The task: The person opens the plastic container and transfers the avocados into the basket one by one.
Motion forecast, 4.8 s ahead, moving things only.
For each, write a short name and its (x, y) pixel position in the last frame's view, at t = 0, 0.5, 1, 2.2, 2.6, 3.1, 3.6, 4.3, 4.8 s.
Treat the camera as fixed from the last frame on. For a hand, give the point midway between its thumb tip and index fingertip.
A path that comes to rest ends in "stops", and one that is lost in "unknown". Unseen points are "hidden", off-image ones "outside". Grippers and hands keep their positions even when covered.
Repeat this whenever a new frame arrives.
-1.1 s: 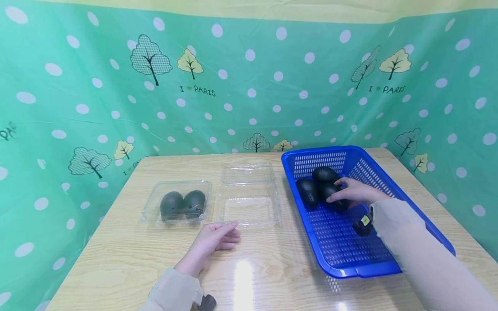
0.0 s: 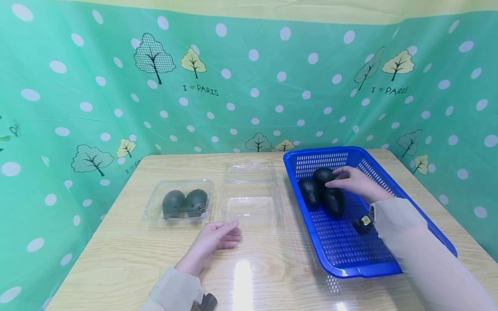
left hand: (236, 228) (231, 223) (225, 219) (171, 196) (163, 196) (153, 194) (138, 197) (152, 204) (152, 205)
right hand: (329, 179) (316, 171) (288, 170) (243, 172) (231, 177) (220, 184) (208, 190) (197, 199) (191, 208)

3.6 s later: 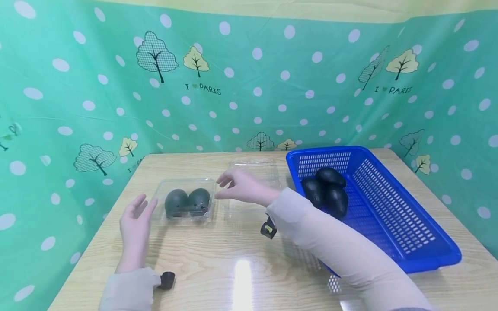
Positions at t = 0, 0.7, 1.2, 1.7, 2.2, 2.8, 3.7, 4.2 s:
left hand: (142, 197) (155, 204) (155, 204) (160, 209) stops
right hand: (212, 190) (201, 199) (194, 208) stops

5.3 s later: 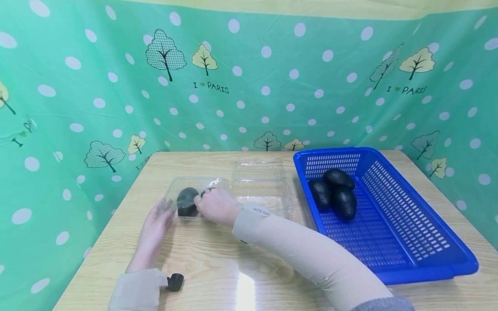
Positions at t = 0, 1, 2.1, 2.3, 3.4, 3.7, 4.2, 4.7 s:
clear plastic clamshell container: (195, 199) (195, 198) (197, 192) stops
right hand: (198, 207) (189, 189) (208, 158) (210, 156) (218, 150) (220, 151) (210, 163) (198, 194)

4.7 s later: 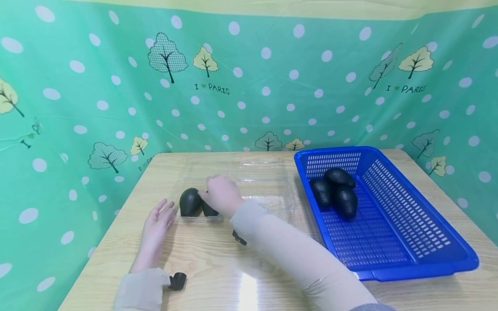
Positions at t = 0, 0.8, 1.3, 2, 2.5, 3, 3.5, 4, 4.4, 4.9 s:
dark avocado: (211, 206) (206, 202) (206, 201) (206, 201) (207, 200) (206, 195) (212, 188) (221, 181) (228, 178) (245, 172)
right hand: (200, 193) (197, 207) (199, 203) (198, 201) (199, 199) (196, 193) (204, 183) (213, 173) (220, 170) (237, 163)

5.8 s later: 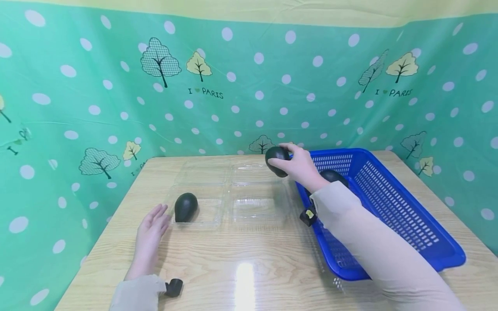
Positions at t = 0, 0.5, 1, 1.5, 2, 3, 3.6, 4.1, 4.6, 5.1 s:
dark avocado: (278, 161) (294, 160) (310, 164) (327, 171) (330, 186) (333, 213) (332, 217) (335, 221) stops
right hand: (271, 152) (289, 151) (305, 157) (320, 166) (323, 183) (320, 215) (319, 220) (320, 216) (316, 198) (306, 179)

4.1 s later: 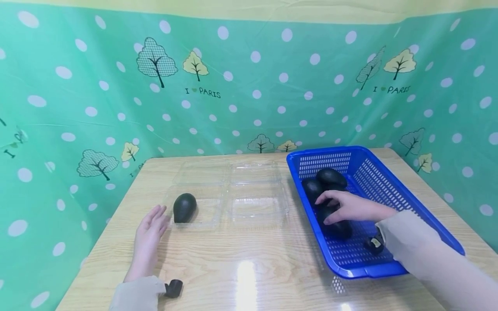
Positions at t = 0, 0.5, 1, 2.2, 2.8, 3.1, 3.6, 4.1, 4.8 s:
right hand: (318, 215) (314, 197) (304, 177) (283, 156) (276, 149) (267, 150) (251, 156) (236, 159) (215, 169)

